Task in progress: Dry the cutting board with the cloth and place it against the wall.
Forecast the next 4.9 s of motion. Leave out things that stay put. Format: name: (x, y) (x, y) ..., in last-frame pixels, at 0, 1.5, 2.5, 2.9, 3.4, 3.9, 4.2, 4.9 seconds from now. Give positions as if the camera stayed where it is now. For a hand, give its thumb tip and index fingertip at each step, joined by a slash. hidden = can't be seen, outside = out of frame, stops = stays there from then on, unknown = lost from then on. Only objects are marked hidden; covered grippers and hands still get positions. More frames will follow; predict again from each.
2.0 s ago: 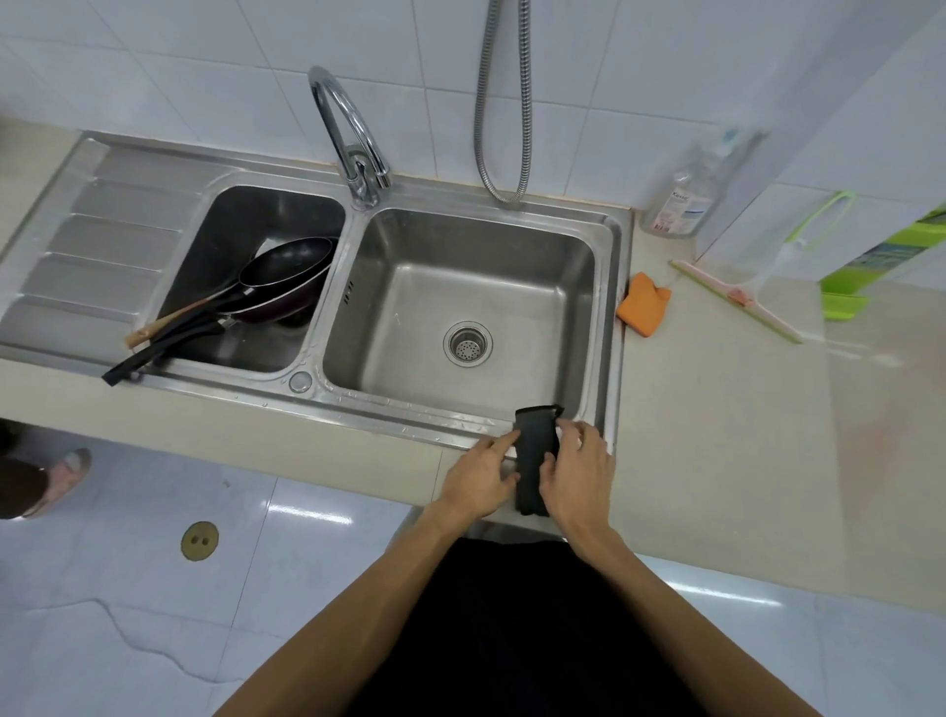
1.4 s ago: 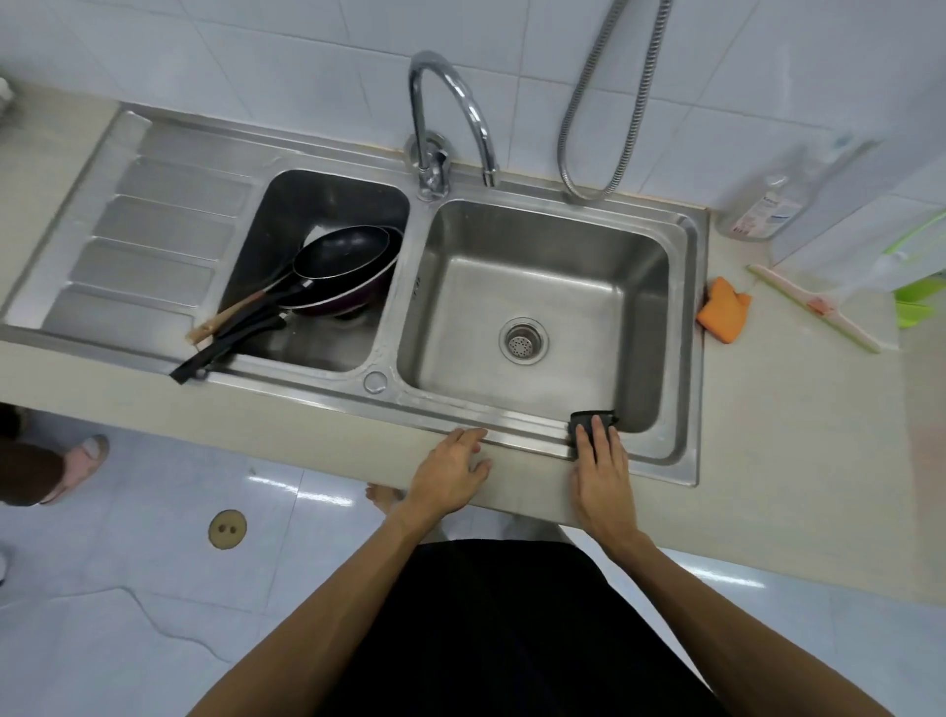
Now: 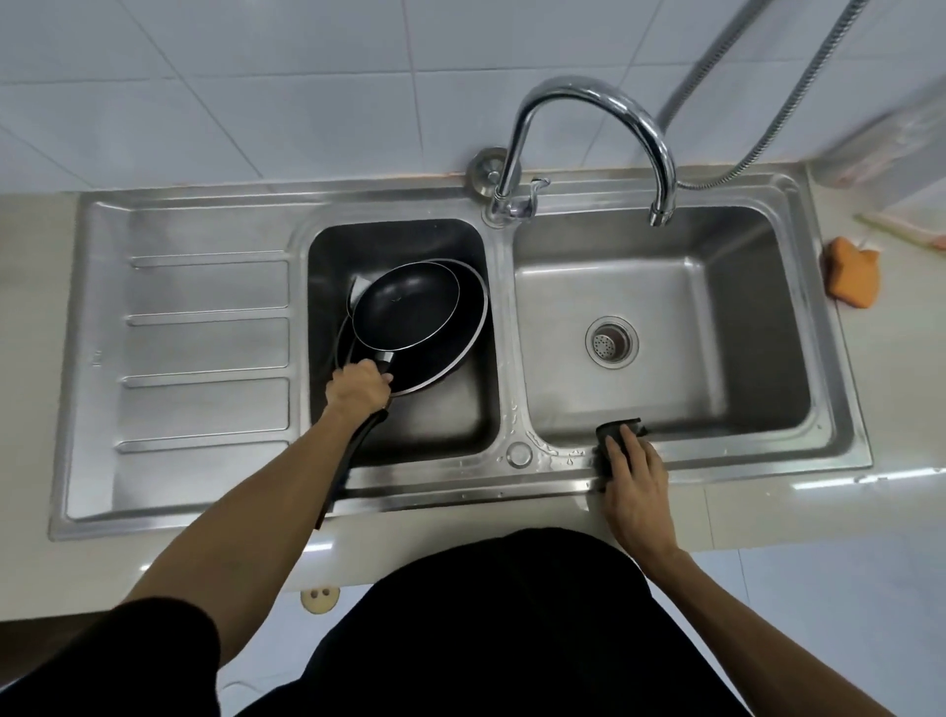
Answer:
dark gray cloth with green trim: (610, 446) (887, 211) (816, 224) (786, 241) (894, 149) outside outside outside
small black frying pan: (405, 306) (786, 326) (835, 281) (830, 247) (826, 260) (856, 225) (858, 221) (910, 231)
left hand: (387, 374)/(364, 379) (727, 412)/(685, 437) (790, 374)/(719, 400) (793, 359)/(717, 389) (779, 380)/(737, 414) (818, 344)/(779, 387) (817, 338)/(795, 386) (845, 314)/(864, 378)
right hand: (620, 483)/(614, 447) (908, 258)/(874, 219) (833, 301)/(808, 245) (801, 307)/(760, 261) (924, 189)/(899, 141) outside outside outside/(940, 199)

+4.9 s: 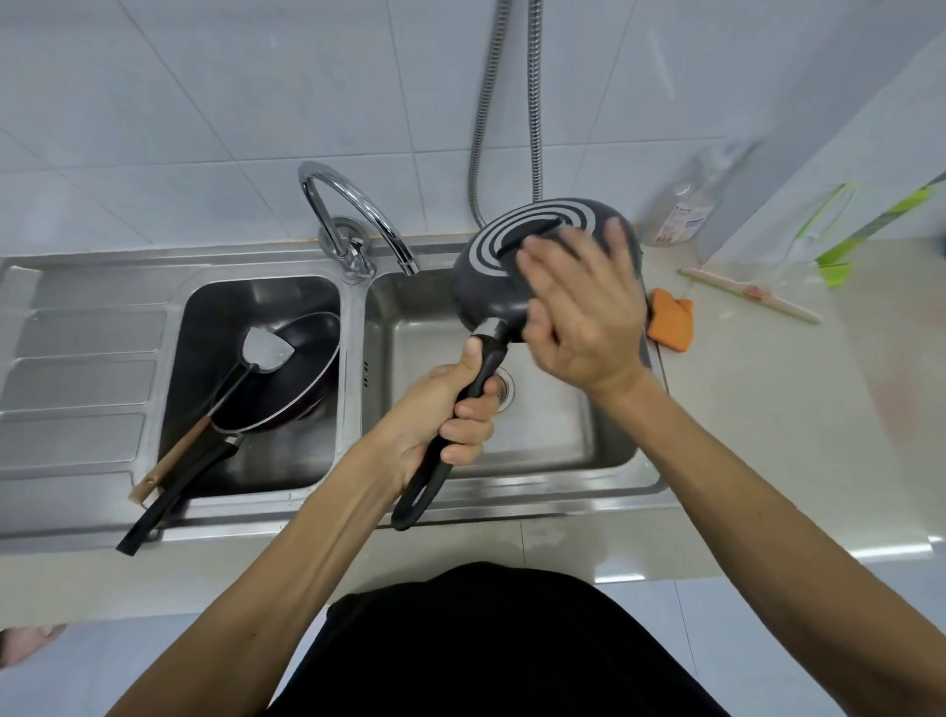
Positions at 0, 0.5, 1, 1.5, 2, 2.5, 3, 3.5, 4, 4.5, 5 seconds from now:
dark gray cloth with green trim: (532, 245) (609, 244) (554, 247) (590, 257) (616, 277) (551, 334) (596, 328) (537, 285) (565, 287) (538, 380) (519, 353)
small black frying pan: (541, 269) (534, 298) (533, 274) (523, 277) (542, 312) (532, 347) (538, 282) (573, 321) (553, 310) (563, 335) (579, 345)
left hand: (477, 336)/(489, 389) (456, 356)/(455, 409) (483, 333)/(496, 385) (473, 346)/(472, 399) (470, 398)/(439, 432) (482, 406)/(433, 420) (479, 405)/(427, 406) (496, 401)/(440, 414) (486, 416)/(457, 428) (476, 424)/(439, 436) (497, 429)/(461, 450)
right hand: (540, 285)/(533, 243) (613, 236)/(585, 219) (539, 306)/(550, 246) (614, 261)/(608, 222) (599, 202)/(578, 241) (530, 289)/(529, 296) (608, 275)/(585, 282) (535, 339)/(545, 278) (593, 367)/(567, 300) (575, 415)/(540, 414) (527, 401)/(497, 360)

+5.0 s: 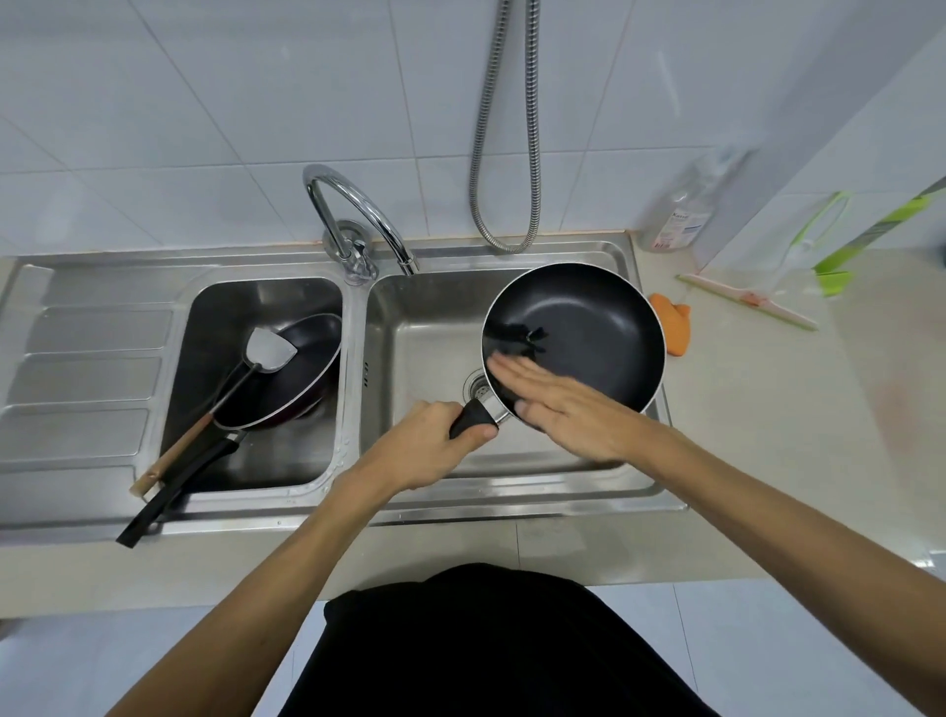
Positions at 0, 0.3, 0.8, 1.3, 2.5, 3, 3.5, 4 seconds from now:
dark gray cloth with green trim: (514, 352) (540, 310) (537, 386) (530, 374) (575, 390) (527, 378) (524, 396) (581, 360)
small black frying pan: (573, 344) (579, 345) (586, 337) (596, 352) (556, 326) (588, 331) (590, 337) (561, 328)
left hand: (492, 426)/(456, 447) (498, 421)/(461, 440) (486, 405)/(443, 410) (489, 408)/(440, 409) (465, 380)/(419, 388) (483, 394)/(452, 412) (484, 410)/(467, 431) (464, 406)/(441, 424)
right hand: (522, 399)/(493, 359) (544, 318)/(538, 295) (553, 410)/(513, 372) (557, 419)/(522, 373) (606, 436)/(581, 377) (542, 436)/(529, 386) (522, 429)/(523, 379) (593, 411)/(589, 362)

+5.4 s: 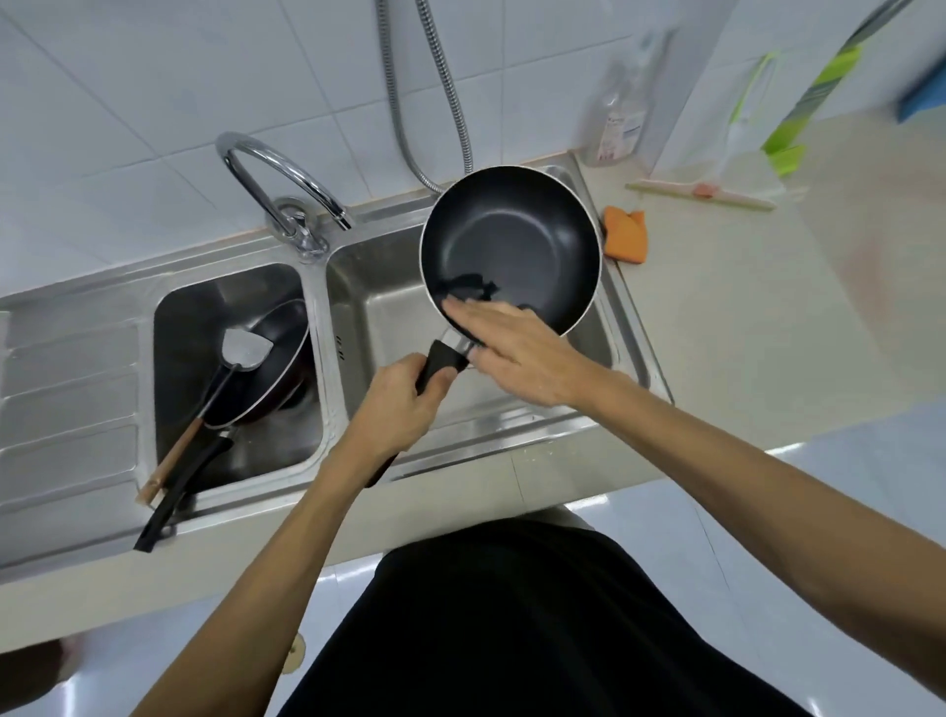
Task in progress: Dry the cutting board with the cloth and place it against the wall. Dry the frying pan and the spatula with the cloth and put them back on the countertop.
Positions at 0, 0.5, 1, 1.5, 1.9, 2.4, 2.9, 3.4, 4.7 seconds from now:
dark gray cloth with green trim: (467, 294) (559, 368) (580, 410) (586, 415) (594, 432) stops
small black frying pan: (510, 254) (541, 322) (492, 358) (465, 354) (503, 289) (788, 261) outside outside (903, 212)
left hand: (449, 368)/(430, 394) (472, 407)/(449, 430) (450, 439)/(434, 464) (433, 461)/(435, 485) (539, 444)/(543, 455) (874, 415)/(861, 422) (864, 352)/(814, 320) (851, 336)/(811, 298) (851, 334)/(799, 298)
right hand: (473, 348)/(448, 298) (609, 408)/(556, 371) (614, 462)/(580, 416) (555, 474)/(555, 439) (546, 500)/(550, 502) (885, 449)/(854, 466) outside outside outside

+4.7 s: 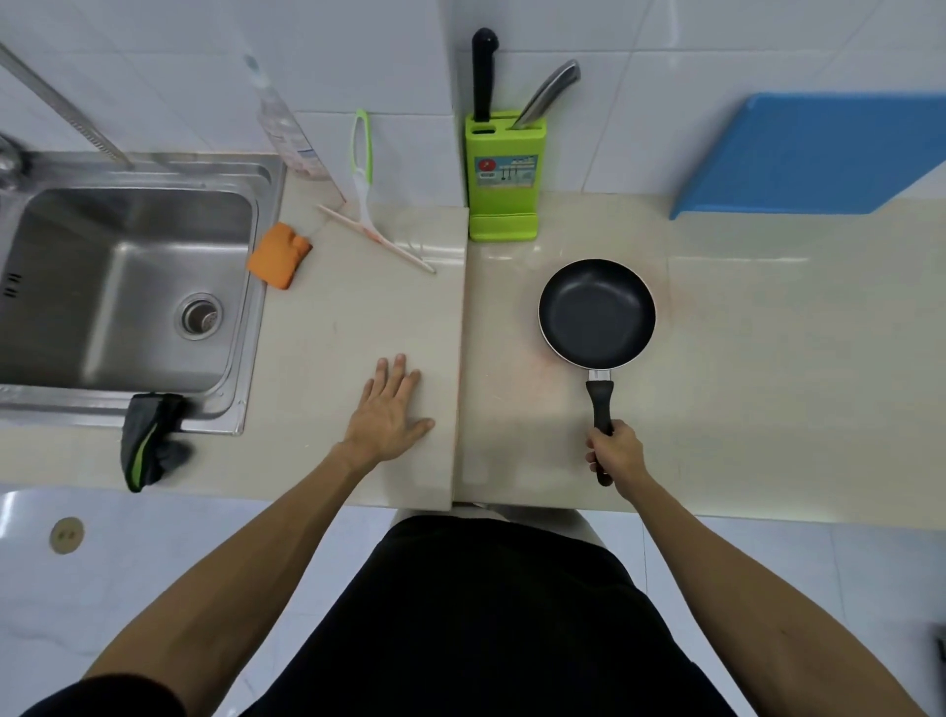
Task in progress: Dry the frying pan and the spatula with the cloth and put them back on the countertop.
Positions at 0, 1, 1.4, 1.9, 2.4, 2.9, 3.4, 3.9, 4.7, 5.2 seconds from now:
dark gray cloth with green trim: (152, 438) (152, 438) (144, 430) (142, 474) (141, 437) stops
small black frying pan: (597, 313) (617, 309) stops
left hand: (431, 419)/(411, 369) (119, 471)/(99, 444) (98, 477)/(84, 447) outside outside outside outside outside outside outside
right hand: (595, 436)/(595, 438) (216, 444)/(227, 409) (107, 461)/(132, 424) (64, 428)/(86, 401) outside outside outside outside outside outside

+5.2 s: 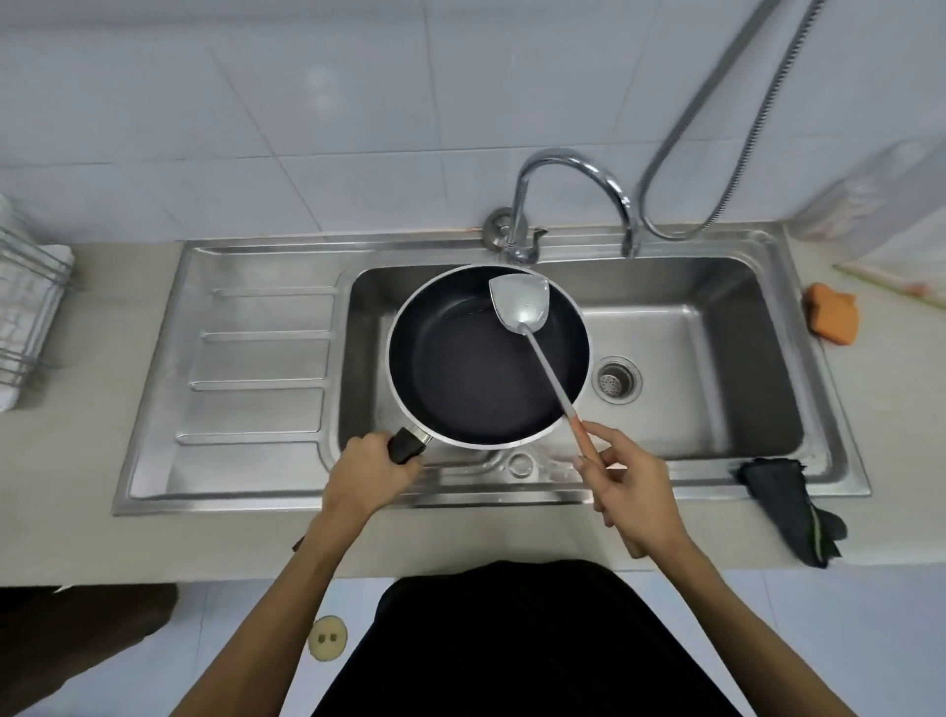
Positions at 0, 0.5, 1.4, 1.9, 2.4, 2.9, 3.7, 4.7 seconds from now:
dark gray cloth with green trim: (794, 509) (794, 509) (794, 509) (794, 509) (794, 509) (794, 509) (775, 488) (572, 384)
large purple frying pan: (489, 356) (608, 365) (628, 361) (635, 364) (657, 360) (656, 377) (612, 373) (523, 378)
metal spatula with wooden handle: (568, 407) (822, 424) (714, 382) stops
left hand: (418, 456)/(397, 465) (540, 457)/(524, 455) (583, 455)/(566, 456) (579, 452)/(558, 455) (601, 428)/(574, 428) (605, 442)/(562, 444) (569, 447)/(533, 467) (477, 431)/(460, 470)
right hand: (583, 458)/(578, 427) (837, 475)/(841, 446) (722, 399)/(723, 388) (729, 390)/(760, 340) (751, 372)/(750, 324) (797, 451)/(803, 435) (779, 507)/(795, 502) (566, 383)/(578, 366)

